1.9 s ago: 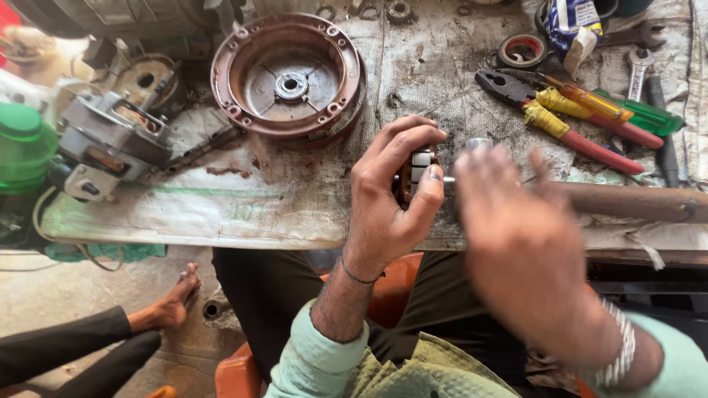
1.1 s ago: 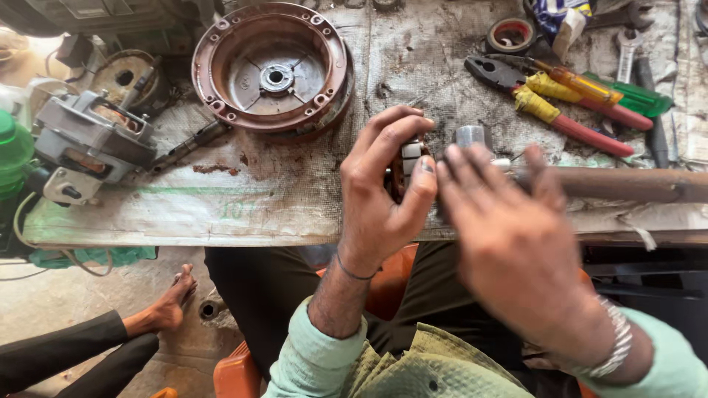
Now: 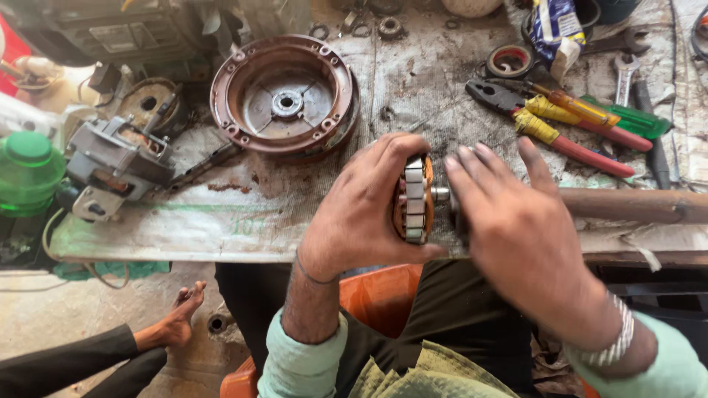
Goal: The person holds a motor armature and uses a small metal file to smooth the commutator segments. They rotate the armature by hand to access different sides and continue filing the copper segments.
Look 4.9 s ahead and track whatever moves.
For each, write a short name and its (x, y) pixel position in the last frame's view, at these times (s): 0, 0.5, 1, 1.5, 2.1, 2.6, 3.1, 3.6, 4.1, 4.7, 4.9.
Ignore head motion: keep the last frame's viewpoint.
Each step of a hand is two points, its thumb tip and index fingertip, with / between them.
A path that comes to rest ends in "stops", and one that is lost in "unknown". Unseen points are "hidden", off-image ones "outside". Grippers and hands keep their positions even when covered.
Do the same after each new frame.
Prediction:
motor armature with copper windings and steel shaft: (415, 198) (416, 198) (419, 197) (419, 198) (424, 193) (424, 190) (426, 197) (425, 198) (429, 189) (441, 187) (441, 190)
left hand: (441, 247)/(426, 132) (432, 246)/(427, 142) (430, 242)/(426, 144) (430, 244)/(430, 145) (438, 239)/(431, 139) (437, 244)/(432, 133) (443, 240)/(436, 143) (446, 239)/(436, 139) (446, 258)/(430, 123) (452, 234)/(434, 125) (453, 239)/(434, 125)
right hand: (475, 214)/(452, 163) (463, 212)/(448, 165) (483, 223)/(462, 175) (471, 209)/(450, 166) (485, 218)/(461, 180) (489, 198)/(474, 159) (480, 208)/(456, 167) (475, 205)/(455, 175) (498, 204)/(473, 165) (492, 202)/(468, 163) (498, 202)/(473, 166)

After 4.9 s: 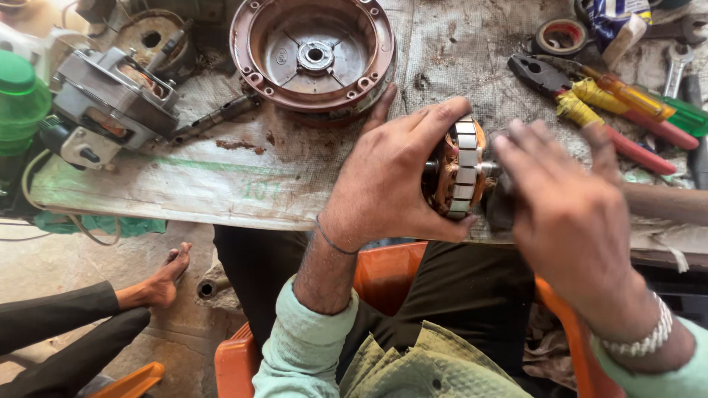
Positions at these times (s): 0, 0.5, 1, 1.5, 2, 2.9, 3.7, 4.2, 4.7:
motor armature with copper windings and steel shaft: (462, 169) (457, 169) (449, 167) (444, 161) (433, 167) (444, 173) stops
left hand: (467, 222)/(466, 96) (462, 222)/(462, 95) (456, 219)/(453, 95) (454, 228)/(449, 81) (449, 214)/(449, 100) (448, 222)/(460, 107) stops
right hand: (519, 187)/(498, 147) (505, 195)/(479, 152) (500, 192)/(486, 145) (485, 195)/(482, 144) (482, 206)/(480, 149) (503, 204)/(491, 139) (497, 190)/(487, 136) (492, 199)/(488, 143) (496, 197)/(488, 143)

